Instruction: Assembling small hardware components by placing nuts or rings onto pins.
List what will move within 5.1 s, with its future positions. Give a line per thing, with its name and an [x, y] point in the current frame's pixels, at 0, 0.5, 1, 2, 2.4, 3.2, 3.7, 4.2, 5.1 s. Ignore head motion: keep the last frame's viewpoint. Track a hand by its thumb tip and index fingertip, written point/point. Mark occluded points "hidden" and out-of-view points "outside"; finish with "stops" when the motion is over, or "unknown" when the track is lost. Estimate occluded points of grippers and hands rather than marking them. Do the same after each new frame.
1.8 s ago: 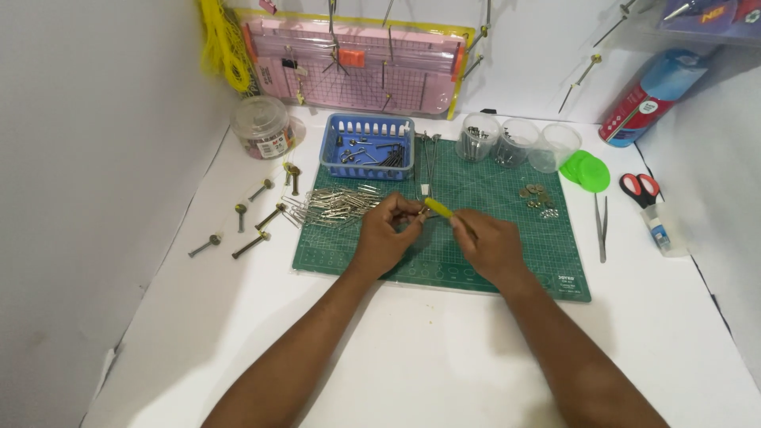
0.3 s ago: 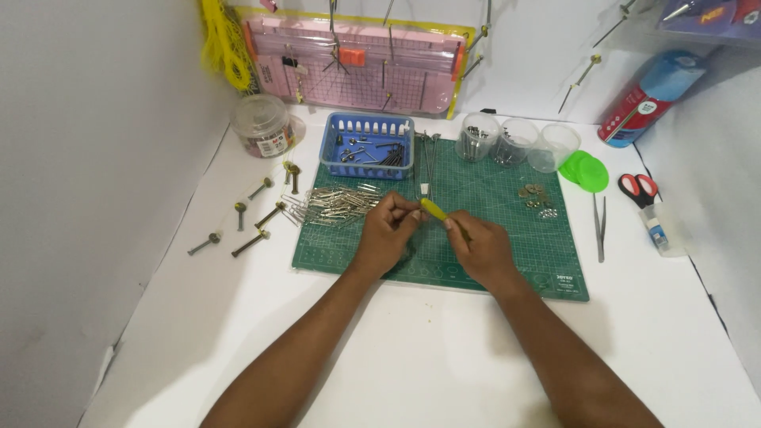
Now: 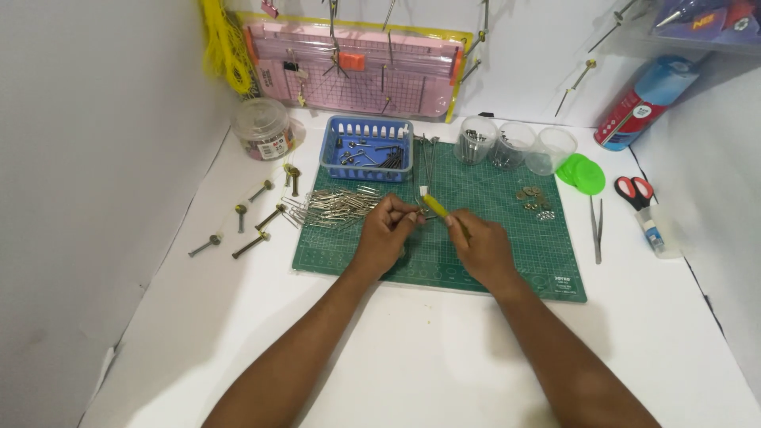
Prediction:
left hand: [414, 215]/[413, 214] [415, 218]/[416, 215] [414, 219]/[415, 216] [415, 217]/[416, 215] [416, 220]/[417, 218] [420, 220]/[419, 211] [420, 218]/[418, 212] [420, 219]/[416, 188] [417, 225]/[416, 205]

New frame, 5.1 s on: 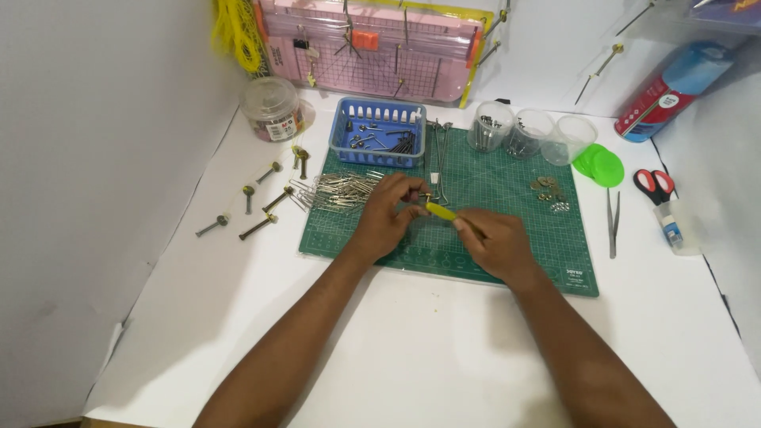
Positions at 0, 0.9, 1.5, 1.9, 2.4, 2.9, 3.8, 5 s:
yellow toothbrush: [454, 218] [470, 199] [465, 206] [463, 206] [459, 209] [449, 217] [456, 208] [469, 204]
right hand: [457, 222]/[457, 212] [470, 203]/[467, 201] [464, 211]/[462, 206] [463, 212]/[462, 205] [459, 215]/[457, 209] [451, 222]/[451, 213] [457, 215]/[457, 207] [469, 209]/[467, 203]

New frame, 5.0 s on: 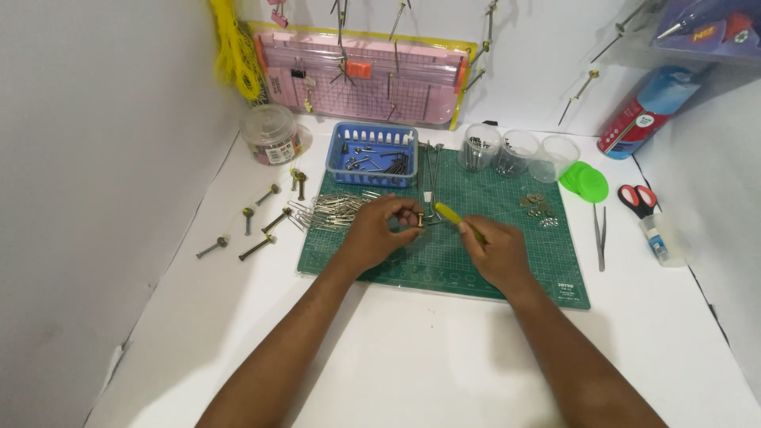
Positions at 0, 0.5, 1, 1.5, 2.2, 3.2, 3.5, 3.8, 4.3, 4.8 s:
yellow toothbrush: [460, 221] [443, 227] [439, 236] [455, 223] [460, 219] [448, 226] [444, 227] [444, 228] [446, 232] [445, 238]
right hand: [460, 226]/[459, 220] [446, 233]/[446, 223] [442, 240]/[443, 231] [456, 228]/[455, 221] [459, 224]/[455, 221] [448, 233]/[446, 227] [445, 234]/[443, 226] [444, 235]/[444, 229] [446, 237]/[445, 229] [446, 245]/[447, 236]

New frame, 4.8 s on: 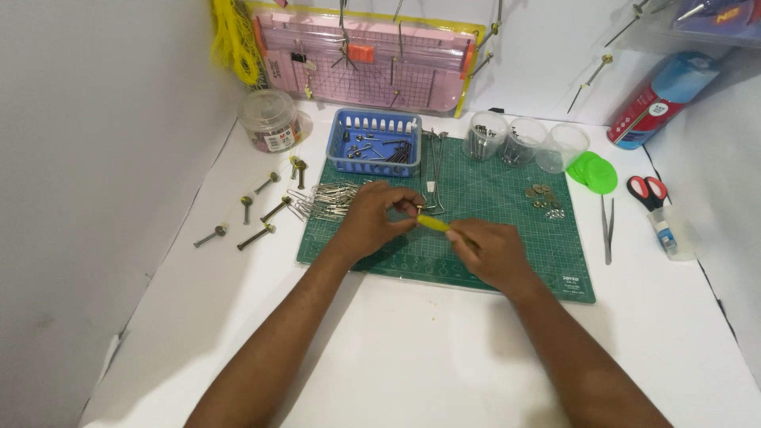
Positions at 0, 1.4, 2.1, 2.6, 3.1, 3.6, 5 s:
yellow toothbrush: [447, 228] [453, 224] [452, 215] [445, 221] [447, 218] [450, 220] [460, 215]
right hand: [449, 235]/[449, 226] [455, 229]/[455, 220] [451, 220]/[453, 213] [446, 227]/[446, 216] [448, 224]/[450, 216] [450, 227]/[452, 219] [459, 220]/[461, 213]

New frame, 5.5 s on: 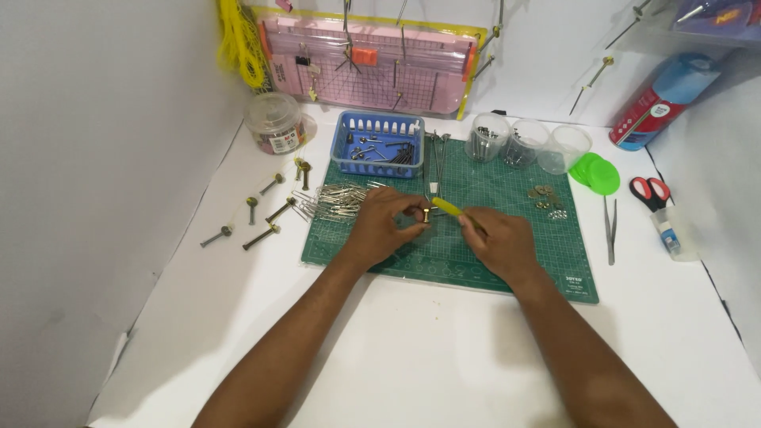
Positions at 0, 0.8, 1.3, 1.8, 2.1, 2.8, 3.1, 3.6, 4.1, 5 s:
short brass bolt: [426, 216] [427, 215] [427, 214] [428, 213] [429, 216] [430, 215] [426, 214] [426, 215] [426, 212] [443, 223]
left hand: [427, 229]/[426, 208] [428, 228]/[427, 206] [427, 228]/[427, 207] [427, 226]/[428, 204] [427, 226]/[429, 204] [427, 226]/[429, 205] [425, 226]/[425, 208] [426, 227]/[426, 208] [426, 224]/[426, 202] [443, 233]/[445, 216]
right hand: [459, 224]/[461, 218] [455, 227]/[458, 219] [455, 231]/[457, 225] [461, 228]/[464, 220] [457, 226]/[458, 218] [458, 223]/[459, 217] [464, 216]/[466, 210] [462, 215]/[464, 209] [459, 220]/[461, 214] [447, 228]/[447, 227]

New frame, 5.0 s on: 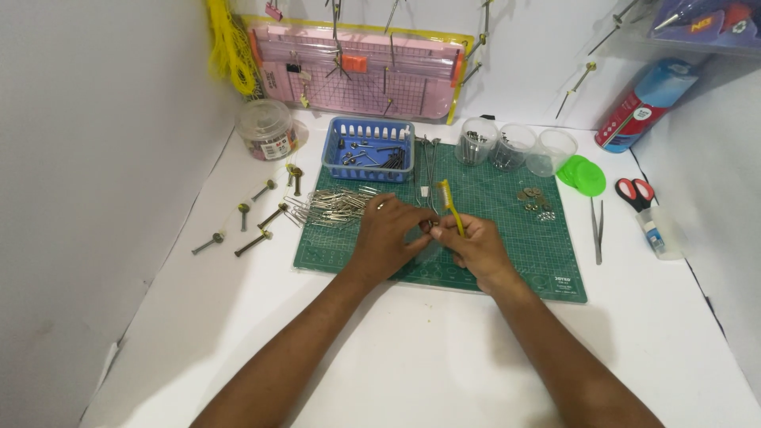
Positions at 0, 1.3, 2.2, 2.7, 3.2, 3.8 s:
yellow toothbrush: [454, 210] [440, 231] [442, 230] [459, 225] [460, 214] [462, 208]
short brass bolt: [430, 227] [414, 223] [418, 228] [419, 225] [419, 223] [417, 218]
left hand: [432, 237]/[433, 219] [416, 235]/[416, 211] [418, 241]/[419, 218] [419, 239]/[417, 216] [417, 240]/[416, 215] [416, 234]/[415, 213]
right hand: [435, 231]/[435, 230] [442, 236]/[445, 232] [443, 236]/[445, 230] [459, 230]/[462, 225] [459, 219]/[463, 214] [462, 213]/[465, 209]

